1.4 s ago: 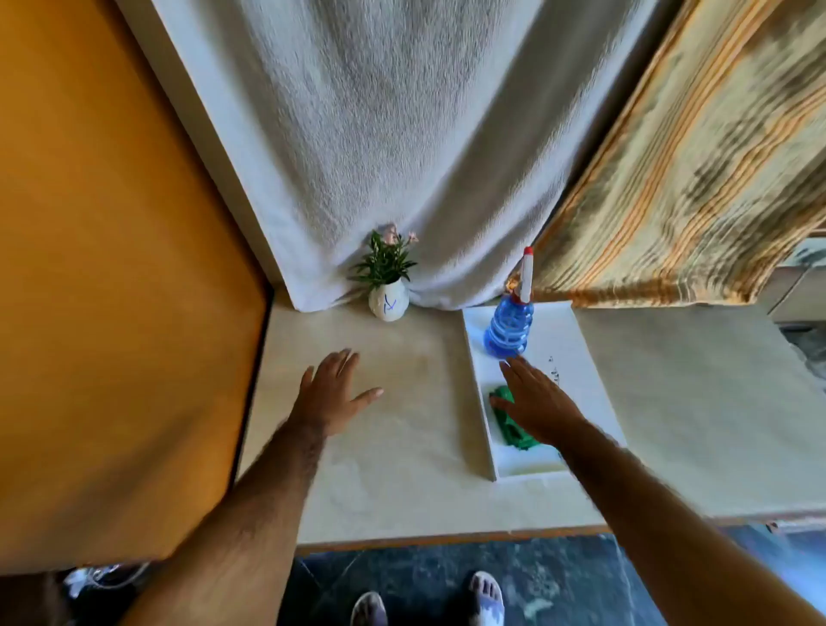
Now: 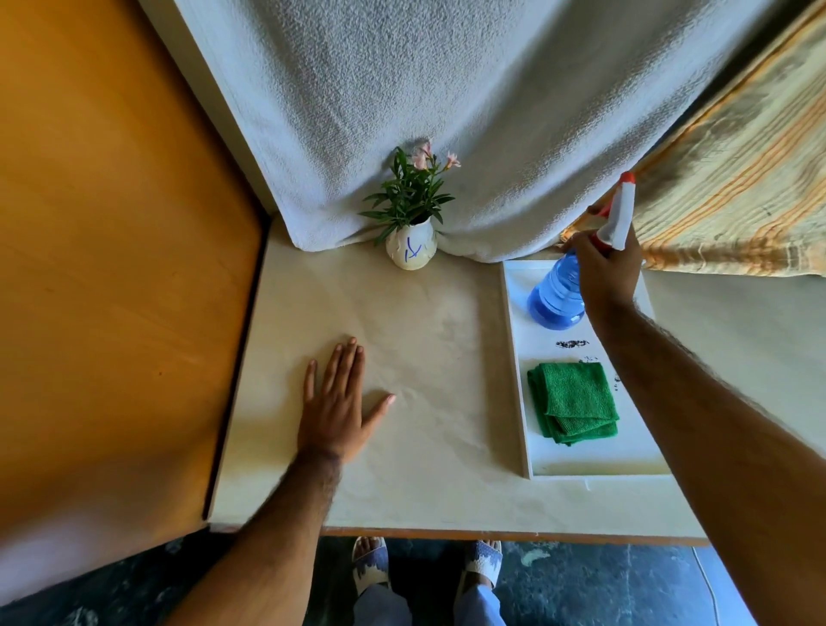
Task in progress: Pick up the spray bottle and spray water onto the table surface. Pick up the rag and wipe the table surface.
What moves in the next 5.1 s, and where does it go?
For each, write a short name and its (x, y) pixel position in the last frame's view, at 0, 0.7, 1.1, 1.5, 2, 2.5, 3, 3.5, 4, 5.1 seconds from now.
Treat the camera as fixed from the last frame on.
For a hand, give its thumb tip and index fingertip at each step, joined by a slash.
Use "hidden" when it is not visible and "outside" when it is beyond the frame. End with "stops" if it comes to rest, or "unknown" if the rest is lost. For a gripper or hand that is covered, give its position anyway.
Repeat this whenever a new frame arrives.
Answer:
blue spray bottle: (569, 281) (453, 350) (450, 350) (455, 351) (555, 267) (560, 281) (573, 276) stops
green rag: (573, 400) (573, 400) (573, 400) (573, 400) (573, 400) (573, 400) (573, 400) (534, 368) (395, 261) (397, 255)
right hand: (581, 244)/(589, 222) (418, 296)/(422, 296) (406, 285)/(418, 296) (428, 289)/(430, 290) (570, 227)/(572, 198) (564, 237)/(581, 229) (538, 423)/(567, 370) (569, 395)/(549, 350) (411, 277)/(392, 261) (417, 266)/(397, 256)

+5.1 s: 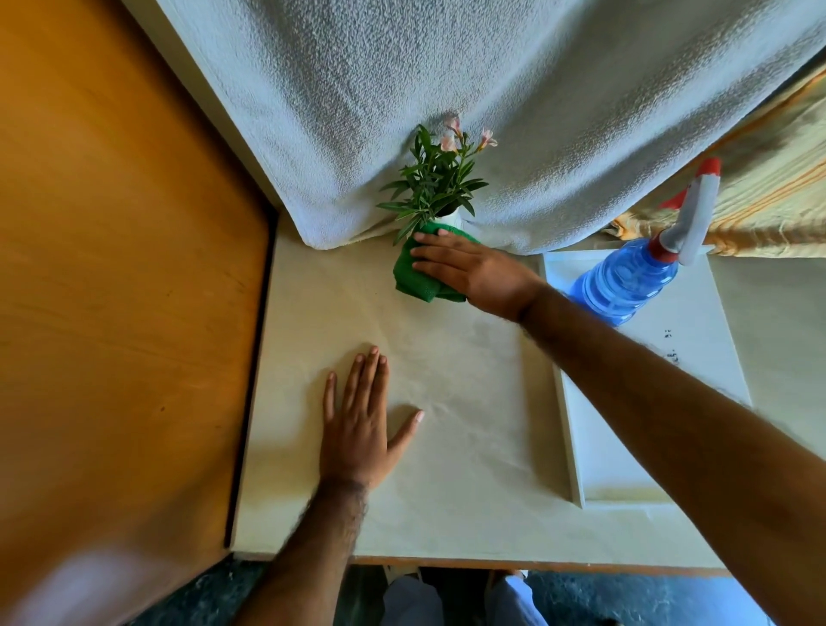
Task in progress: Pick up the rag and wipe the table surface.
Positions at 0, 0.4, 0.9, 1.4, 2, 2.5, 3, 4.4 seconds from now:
green rag: (426, 265) (426, 280) (419, 264) (431, 289) (452, 265) (451, 291) (432, 288) (663, 488)
right hand: (447, 268)/(423, 257) (452, 292)/(422, 277) (432, 269)/(415, 260) (456, 296)/(425, 287) (456, 276)/(442, 266) (460, 299)/(439, 287) (441, 288)/(422, 285) (618, 447)/(637, 390)

